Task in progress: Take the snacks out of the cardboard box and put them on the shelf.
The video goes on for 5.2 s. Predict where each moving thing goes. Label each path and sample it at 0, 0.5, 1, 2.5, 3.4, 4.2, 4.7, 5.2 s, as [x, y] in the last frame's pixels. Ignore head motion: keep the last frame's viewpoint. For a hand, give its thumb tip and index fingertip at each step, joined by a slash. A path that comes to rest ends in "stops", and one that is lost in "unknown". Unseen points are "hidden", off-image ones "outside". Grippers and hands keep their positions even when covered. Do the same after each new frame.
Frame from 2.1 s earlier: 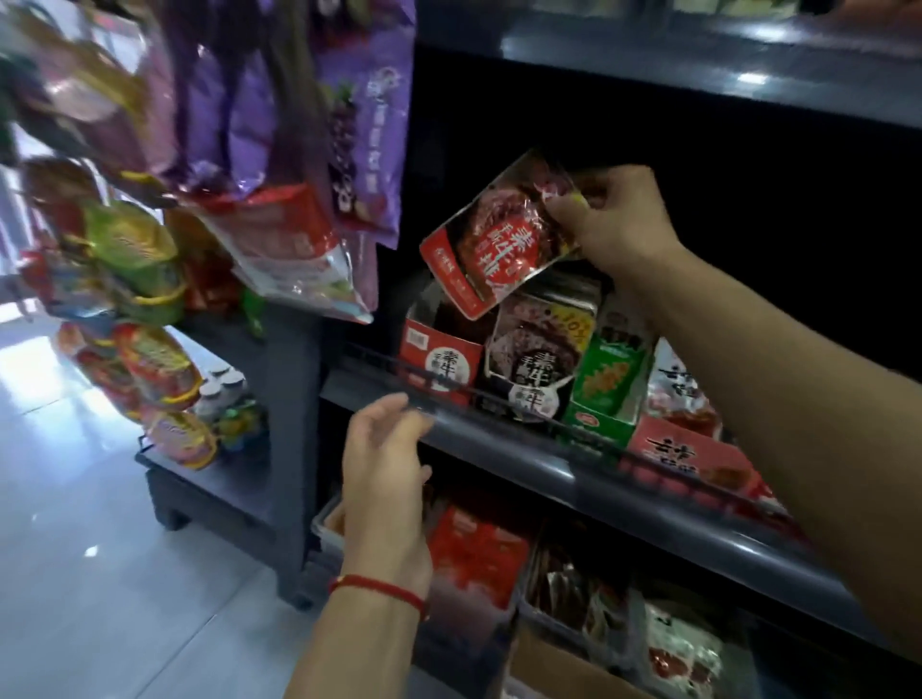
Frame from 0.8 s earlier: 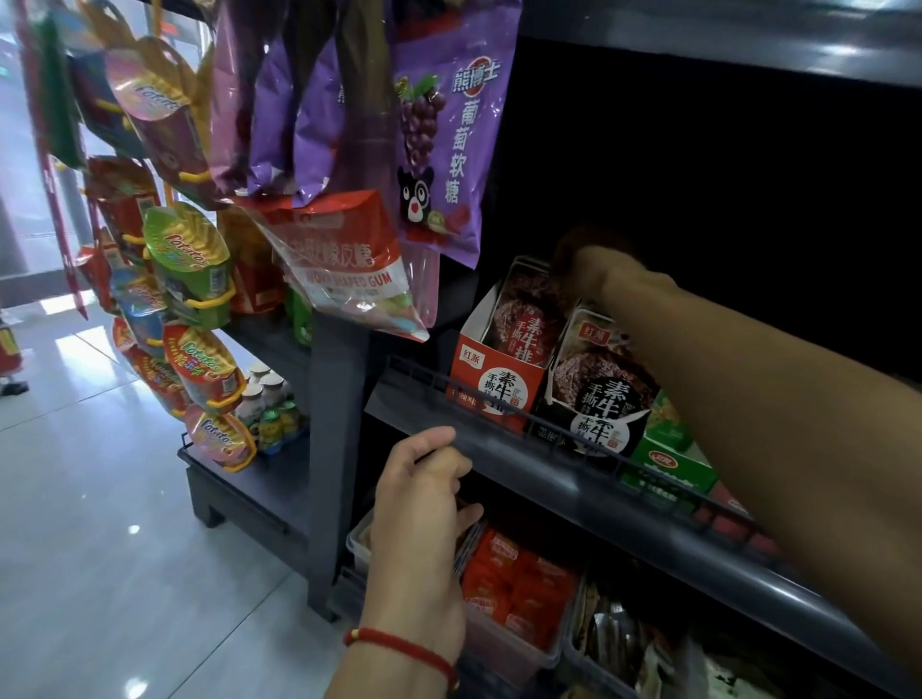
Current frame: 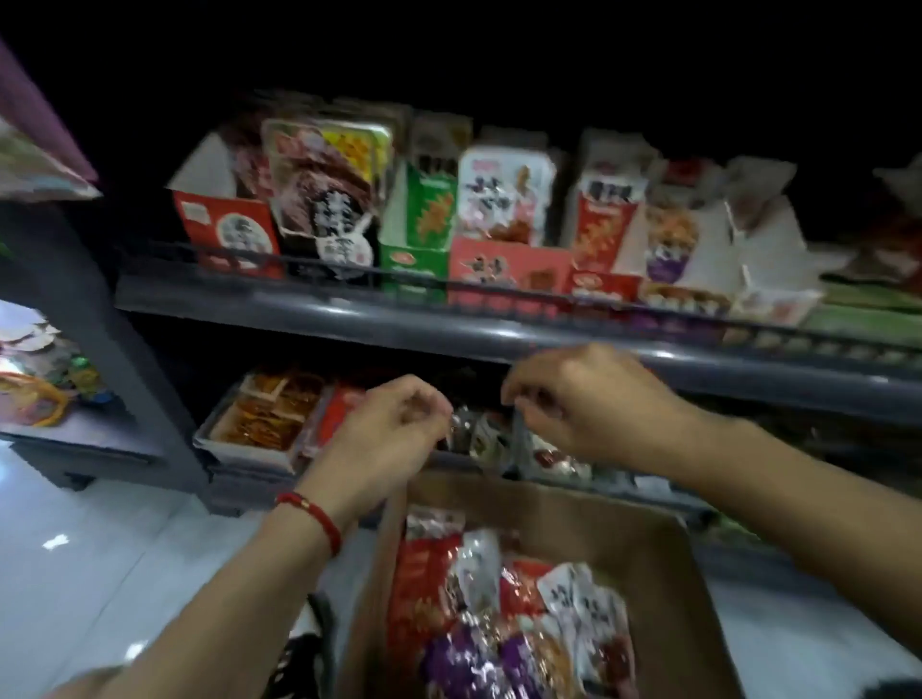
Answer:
white and pink pork trotter packets: [591, 634] [591, 634] [590, 652] [603, 509] [581, 227] [495, 209] [496, 207] [502, 205]
left hand: [443, 425]/[452, 424] [505, 649]/[499, 635] [508, 631]/[506, 614] [588, 572]/[597, 501] [472, 335]/[464, 329] [446, 346]/[421, 321] [455, 356]/[429, 329] [477, 400]/[476, 380]
right hand: [524, 400]/[508, 399] [601, 610]/[589, 611] [576, 616]/[555, 566] [613, 515]/[616, 452] [598, 232]/[605, 198] [498, 219]/[516, 153] [503, 213]/[530, 153] [555, 244]/[557, 208]

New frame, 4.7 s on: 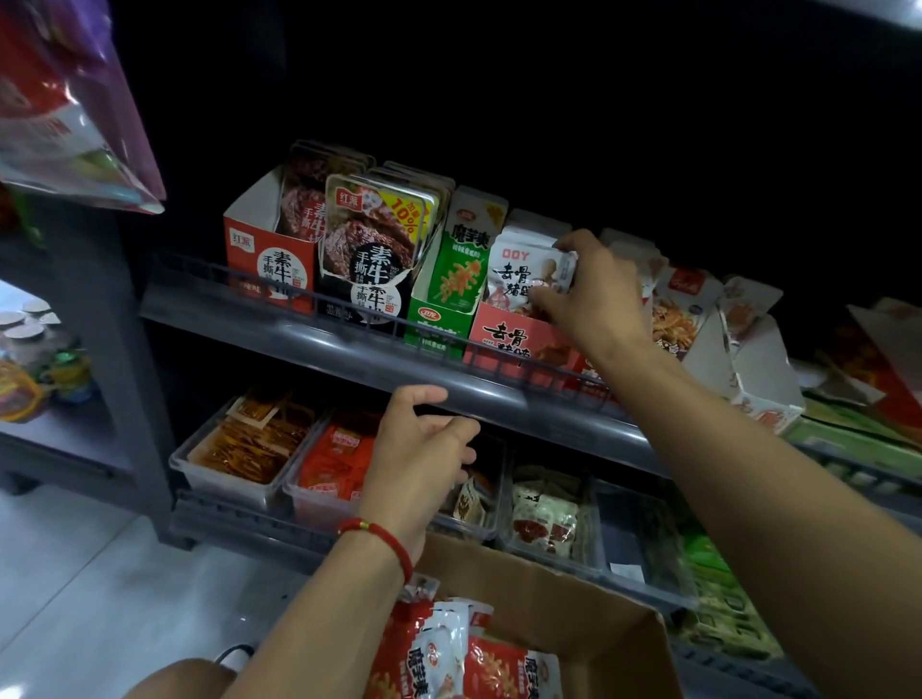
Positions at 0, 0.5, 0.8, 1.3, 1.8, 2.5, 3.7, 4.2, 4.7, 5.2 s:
bunch of purple squid packets: outside outside outside outside outside [577, 597] [550, 566] [610, 676] [612, 617] [620, 568]
left hand: [472, 418]/[450, 388] [486, 463]/[488, 444] [494, 599]/[505, 595] outside outside [534, 638]/[535, 582] [534, 529]/[523, 520] outside [608, 670]/[617, 600] [623, 666]/[616, 556]
right hand: [530, 291]/[561, 245] [581, 330]/[587, 299] [530, 577]/[535, 563] outside/[474, 696] outside [615, 554]/[613, 544] [607, 583]/[602, 553] [596, 602]/[579, 547] [606, 566]/[623, 480] [599, 541]/[622, 474]

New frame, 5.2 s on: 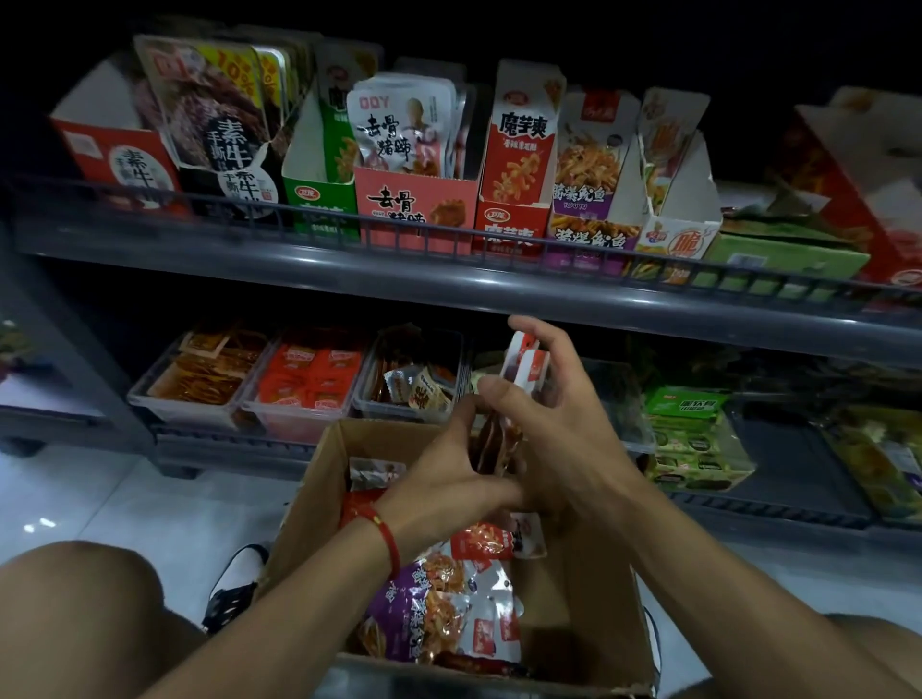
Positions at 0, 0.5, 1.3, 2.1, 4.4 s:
bunch of purple squid packets: [507, 404] [504, 386] [591, 227] [601, 137] [585, 174]
left hand: [527, 492]/[517, 398] [487, 445]/[507, 408] [510, 355]/[494, 277] [439, 329]/[424, 278] [397, 549]/[377, 503]
right hand: [483, 382]/[509, 317] [505, 377]/[517, 312] [633, 247]/[622, 189] [611, 139]/[607, 78] [413, 530]/[409, 519]

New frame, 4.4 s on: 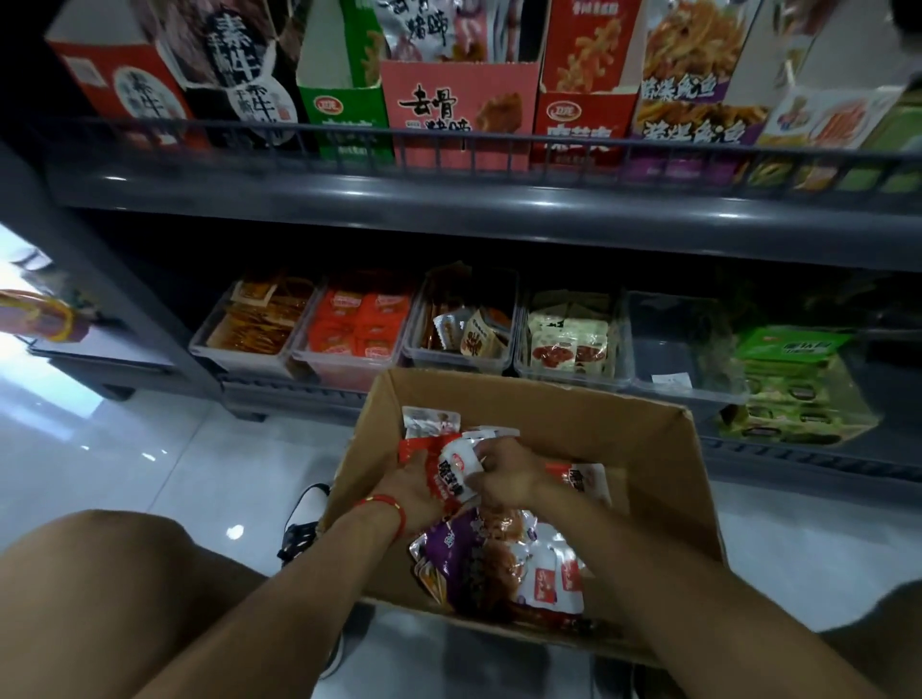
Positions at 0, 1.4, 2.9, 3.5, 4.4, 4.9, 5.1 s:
red konjac snack packet: [449, 468] [557, 310] [604, 20] [606, 22] [583, 56] stops
red konjac snack packet: [576, 481] [576, 481] [576, 481] [576, 481] [576, 481] [554, 487] [537, 504]
left hand: [454, 499]/[432, 451] [527, 405]/[530, 334] [447, 234]/[432, 184] [459, 248]/[445, 194] [480, 390]/[490, 376] [482, 437]/[488, 430] [480, 448]/[488, 441]
right hand: [470, 480]/[465, 469] [578, 263]/[598, 249] outside outside [527, 428]/[540, 427] [515, 557]/[527, 472] [518, 546]/[518, 472]

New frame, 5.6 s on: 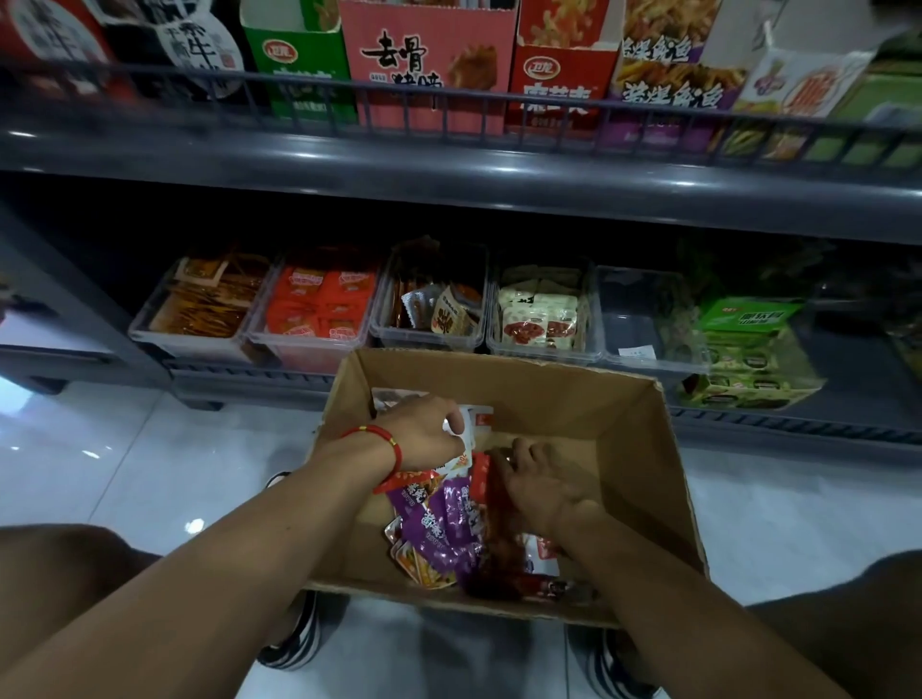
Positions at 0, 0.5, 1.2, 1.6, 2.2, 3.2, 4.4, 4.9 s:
red konjac snack packet: [497, 483] [510, 491] [547, 343] [574, 266] outside outside outside outside
purple squid snack packet: hidden [463, 441] [499, 415] [462, 297] [418, 191] [412, 179] outside outside
left hand: [459, 438]/[464, 429] [458, 448]/[463, 437] [513, 370]/[513, 369] [475, 306]/[472, 280] [406, 211]/[413, 171] [392, 192]/[401, 156] [404, 210]/[422, 179] [406, 206]/[435, 184]
right hand: [510, 519]/[499, 444] [513, 526]/[514, 452] [563, 384]/[590, 301] [630, 258]/[622, 247] outside outside outside outside

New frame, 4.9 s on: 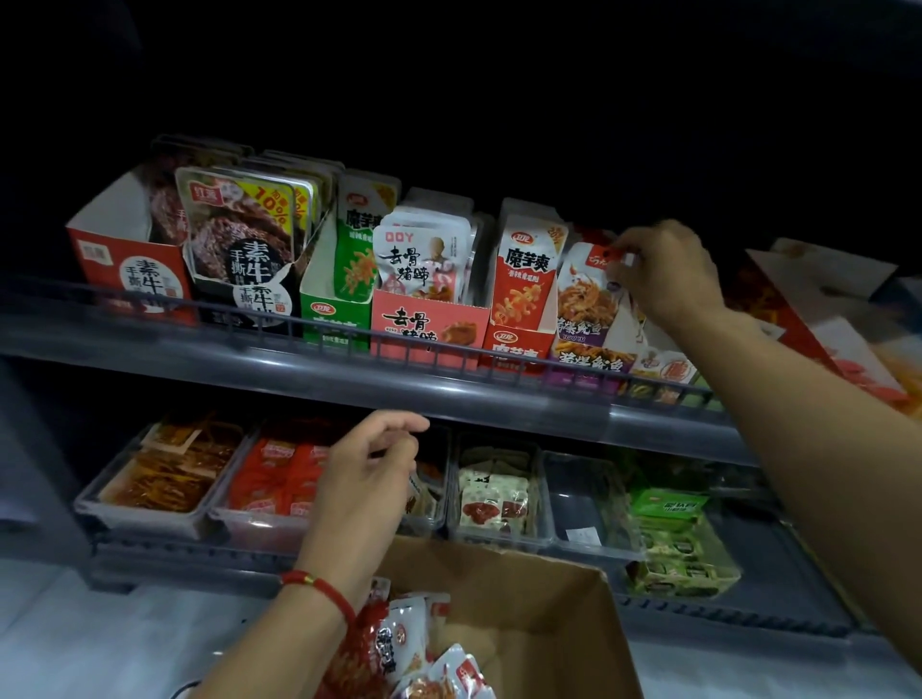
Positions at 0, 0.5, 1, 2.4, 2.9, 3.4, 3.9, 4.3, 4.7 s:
red konjac snack packet: outside outside outside outside [552, 647] [527, 514] [580, 230] [524, 275] [518, 279]
purple squid snack packet: hidden hidden outside [450, 692] [487, 622] [451, 441] [371, 369] [355, 358] [359, 358]
left hand: [409, 432]/[434, 421] [419, 465]/[436, 447] outside/[426, 681] outside [501, 649]/[512, 608] [462, 504]/[456, 443] [356, 371]/[371, 370] [340, 360]/[355, 357] [353, 375]/[359, 356]
right hand: [610, 266]/[617, 240] [628, 274]/[623, 252] [479, 638]/[472, 621] [565, 686]/[548, 651] [547, 587]/[553, 545] [554, 458]/[557, 442] [631, 180]/[633, 174] [543, 230]/[552, 209] [546, 229]/[555, 210]

